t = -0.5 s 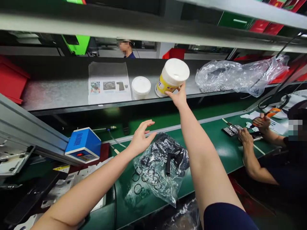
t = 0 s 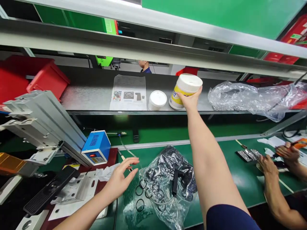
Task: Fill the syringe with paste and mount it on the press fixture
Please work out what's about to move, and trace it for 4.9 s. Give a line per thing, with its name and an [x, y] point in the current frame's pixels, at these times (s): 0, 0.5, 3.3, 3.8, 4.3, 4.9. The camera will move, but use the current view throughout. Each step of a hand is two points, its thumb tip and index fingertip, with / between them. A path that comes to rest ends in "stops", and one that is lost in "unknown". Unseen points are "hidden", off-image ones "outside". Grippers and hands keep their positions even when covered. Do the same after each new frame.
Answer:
white tub with yellow label: [185, 91] [176, 96] stops
black ribbed plastic casing: [176, 182] [176, 182] hidden [154, 168] [155, 173] [150, 188]
clear air hose: [139, 163] [139, 163] hidden [150, 167] [144, 162] [144, 162]
left hand: [136, 169]/[139, 164] [121, 174]/[123, 171] unknown
right hand: [178, 94]/[200, 82] [170, 88]/[184, 87] unknown

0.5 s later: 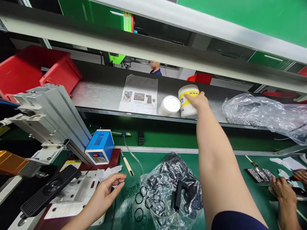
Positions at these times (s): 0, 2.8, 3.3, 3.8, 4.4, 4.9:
black ribbed plastic casing: [179, 195] hidden [158, 175] [158, 182] [154, 199] [148, 199]
clear air hose: [142, 172] hidden [152, 174] [148, 169] stops

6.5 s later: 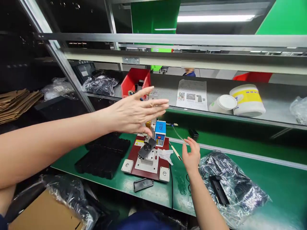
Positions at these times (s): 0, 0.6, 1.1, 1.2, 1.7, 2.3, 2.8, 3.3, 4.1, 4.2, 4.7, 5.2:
left hand: [157, 131]/[163, 116] [151, 129]/[158, 112] [129, 164]/[132, 160] [131, 169]/[133, 164] [127, 181]/[130, 170] [127, 175]/[131, 164] [126, 178]/[130, 167] [127, 182]/[129, 172] [126, 185]/[128, 176] [126, 185]/[128, 177] stops
right hand: [185, 144]/[184, 140] [176, 143]/[173, 141] [161, 151]/[157, 148] [161, 152]/[157, 148] [165, 180]/[161, 170] [164, 182]/[162, 174] [166, 185]/[164, 175] [170, 190]/[167, 184] [170, 192]/[167, 188] [170, 191]/[167, 188] stops

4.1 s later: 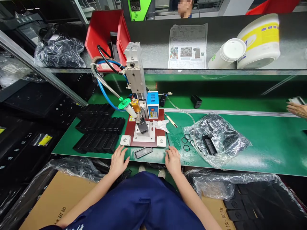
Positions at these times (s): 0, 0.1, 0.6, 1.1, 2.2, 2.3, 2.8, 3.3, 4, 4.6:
black ribbed plastic casing: [142, 125] [142, 125] [142, 125] [142, 125] [142, 125] [142, 125] [142, 125] [142, 125] [140, 122] [128, 123]
left hand: [128, 156]/[128, 149] [128, 156]/[128, 150] [128, 157]/[128, 151] [128, 157]/[128, 151] [129, 158]/[129, 151] [129, 158]/[129, 152] [129, 157]/[130, 151] [131, 133]/[124, 124] [137, 128]/[137, 120] [124, 131]/[126, 121]
right hand: [168, 154]/[165, 152] [168, 154]/[165, 152] [168, 155]/[165, 153] [168, 155]/[165, 154] [167, 154]/[165, 153] [168, 154]/[165, 153] [169, 155]/[166, 154] [171, 158]/[169, 157] [154, 162]/[151, 159] [144, 160]/[144, 152]

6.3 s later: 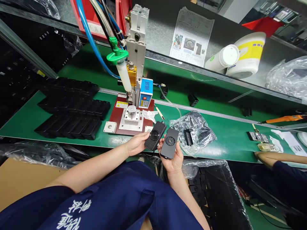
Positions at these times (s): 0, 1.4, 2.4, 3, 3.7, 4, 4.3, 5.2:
black ribbed plastic casing: [155, 136] [148, 142] [147, 144] [154, 146] [161, 142] [163, 141] [154, 133] [162, 135]
smooth black plastic casing: [169, 143] [161, 144] [157, 147] [163, 147] [170, 145] [165, 138] [162, 134] [168, 137]
left hand: [152, 135]/[155, 136] [148, 152]/[148, 145] [149, 142]/[157, 137] [158, 144]/[166, 136] [165, 150]/[168, 133] [175, 167]/[166, 126] [164, 136]/[162, 123] [164, 143]/[165, 130]
right hand: [177, 140]/[167, 136] [157, 154]/[165, 140] [161, 156]/[150, 152] [159, 153]/[170, 134] [163, 158]/[177, 137] unknown

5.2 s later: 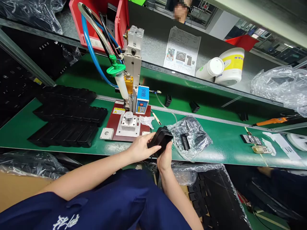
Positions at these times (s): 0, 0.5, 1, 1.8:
black ribbed plastic casing: [158, 140] [154, 145] [149, 166] [143, 140]
smooth black plastic casing: [164, 142] [159, 145] [158, 168] [149, 143]
left hand: [160, 148]/[160, 135] [154, 150]/[157, 139] [146, 170]/[152, 171] [139, 140]/[144, 139]
right hand: [170, 141]/[158, 135] [161, 146]/[157, 142] [157, 164]/[152, 137] [166, 141]/[160, 139]

